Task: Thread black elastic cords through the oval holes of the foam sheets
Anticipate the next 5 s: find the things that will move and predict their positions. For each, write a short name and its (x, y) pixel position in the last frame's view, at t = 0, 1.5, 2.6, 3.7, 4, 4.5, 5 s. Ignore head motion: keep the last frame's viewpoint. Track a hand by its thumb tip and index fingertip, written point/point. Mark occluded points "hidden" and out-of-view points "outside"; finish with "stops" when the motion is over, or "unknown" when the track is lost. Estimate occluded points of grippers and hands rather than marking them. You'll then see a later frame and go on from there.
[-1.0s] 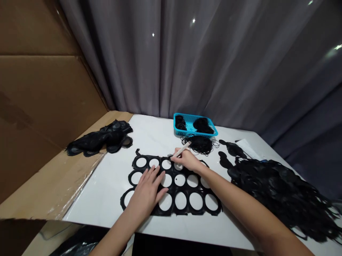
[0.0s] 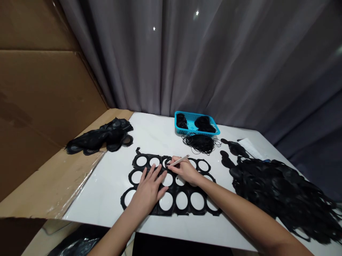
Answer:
white tweezers: (178, 161) (164, 158) (166, 135) (151, 159) (147, 173) (156, 145) (150, 176)
bunch of black elastic rings: (168, 164) (153, 163) (161, 139) (140, 164) (140, 165) (145, 153) (136, 181)
left hand: (165, 186)/(167, 172) (153, 184)/(153, 171) (150, 185)/(149, 172) (143, 184)/(141, 172) (142, 184)/(141, 172) (138, 187)/(138, 178) (138, 203)/(139, 190)
right hand: (168, 166)/(173, 168) (155, 166)/(159, 167) (162, 138)/(162, 140) (141, 166)/(144, 167) (142, 170)/(141, 173) (150, 151)/(153, 153) (140, 185)/(143, 186)

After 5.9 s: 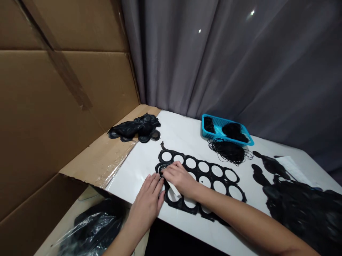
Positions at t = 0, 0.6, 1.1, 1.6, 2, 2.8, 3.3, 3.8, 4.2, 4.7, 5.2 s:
white tweezers: (185, 169) (190, 170) (190, 173) (186, 184) (205, 150) (190, 189) (191, 189) (196, 179) (209, 171) (194, 177) (191, 196)
bunch of black elastic rings: (171, 170) (176, 171) (176, 170) (175, 171) (192, 151) (176, 188) (177, 186) (174, 191) (186, 181) (182, 178) (177, 187)
left hand: (163, 190)/(166, 178) (174, 195)/(176, 181) (173, 195)/(176, 182) (173, 195)/(176, 182) (172, 194)/(176, 182) (172, 219)/(176, 203) (170, 219)/(176, 204) (179, 199)/(176, 176) (183, 180)/(183, 161) (169, 205)/(172, 194) (170, 221)/(175, 204)

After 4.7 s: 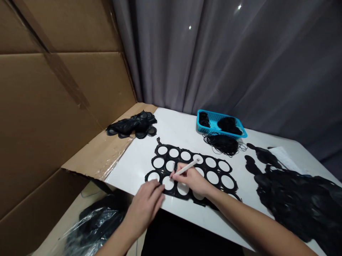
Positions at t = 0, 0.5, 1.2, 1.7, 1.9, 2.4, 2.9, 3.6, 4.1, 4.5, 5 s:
white tweezers: (186, 168) (184, 185) (189, 148) (169, 176) (169, 177) (170, 188) (169, 186) (177, 154) (221, 147) (252, 146) (276, 127)
bunch of black elastic rings: (175, 169) (172, 177) (185, 140) (158, 177) (157, 178) (157, 179) (158, 179) (170, 146) (194, 156) (213, 152) (231, 135)
left hand: (163, 194)/(166, 184) (165, 208)/(169, 193) (164, 208)/(169, 194) (156, 208)/(160, 196) (156, 208)/(161, 196) (155, 208)/(160, 196) (154, 208)/(160, 196) (154, 208)/(160, 196) (193, 168)/(191, 145) (223, 151)/(223, 135) (237, 121)/(229, 112)
right hand: (173, 176)/(181, 177) (171, 189)/(178, 192) (182, 149)/(183, 154) (158, 184)/(164, 186) (157, 184)/(162, 187) (156, 189)/(162, 191) (157, 188)/(161, 190) (172, 151)/(172, 156) (201, 158)/(210, 158) (231, 150)/(239, 154) (262, 130)/(259, 136)

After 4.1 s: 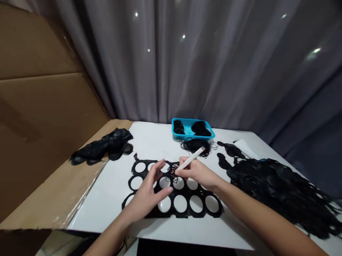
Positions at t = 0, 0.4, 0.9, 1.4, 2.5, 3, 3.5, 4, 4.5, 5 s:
white tweezers: (190, 159) (214, 152) (225, 134) (223, 137) (197, 116) (176, 114) (210, 144) (214, 164) (214, 165) (230, 151)
bunch of black elastic rings: (172, 171) (188, 162) (199, 144) (195, 148) (185, 128) (175, 123) (179, 121) stops
left hand: (169, 186)/(164, 162) (193, 162)/(191, 145) (197, 133)/(191, 125) (206, 145)/(197, 130) (159, 119)/(157, 114) unknown
right hand: (174, 173)/(184, 171) (198, 160)/(206, 162) (215, 139)/(217, 142) (203, 140)/(207, 143) (185, 122)/(192, 122) (170, 115)/(171, 115) (202, 143)/(204, 146) (205, 166)/(207, 168) (204, 167)/(207, 169) (224, 151)/(222, 153)

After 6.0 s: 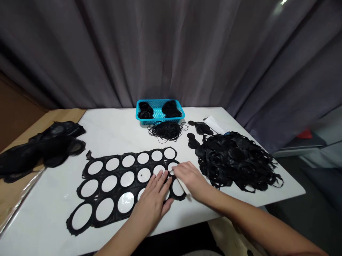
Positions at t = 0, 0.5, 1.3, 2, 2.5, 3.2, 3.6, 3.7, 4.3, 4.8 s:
white tweezers: (182, 185) (197, 179) (193, 214) (180, 190) (180, 195) (178, 223) (191, 150) (182, 156) (171, 172) (172, 172)
small bunch of black elastic rings: hidden (178, 184) (178, 186) (163, 191) (162, 194) (162, 194) (176, 156) (169, 162) (159, 173) (158, 173)
left hand: (170, 196)/(173, 179) (173, 215)/(178, 198) (171, 214)/(179, 199) (156, 223)/(162, 208) (157, 224)/(163, 207) (152, 223)/(163, 208) (156, 220)/(162, 204) (157, 209)/(160, 193) (155, 201)/(159, 185) (155, 201)/(160, 185)
right hand: (179, 171)/(174, 172) (185, 183)/(186, 187) (184, 196)/(175, 195) (168, 196)/(170, 201) (166, 201)/(169, 207) (169, 200)/(161, 200) (179, 153)/(180, 157) (171, 161)/(172, 165) (161, 178)/(161, 181) (162, 177)/(163, 180)

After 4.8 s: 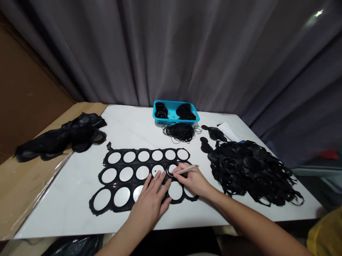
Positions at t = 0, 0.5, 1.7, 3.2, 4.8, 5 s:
white tweezers: (185, 170) (185, 169) (182, 150) (192, 129) (164, 172) (171, 146)
small bunch of black elastic rings: (173, 169) (173, 169) (170, 154) (181, 132) (156, 157) (162, 145)
left hand: (167, 195)/(172, 181) (167, 195)/(172, 181) (169, 180)/(169, 165) (167, 181)/(167, 164) (154, 179)/(155, 165) (155, 179)/(156, 165)
right hand: (175, 173)/(176, 176) (174, 174)/(174, 176) (172, 157)/(177, 158) (185, 131)/(185, 134) (157, 164)/(156, 167) (166, 146)/(166, 149)

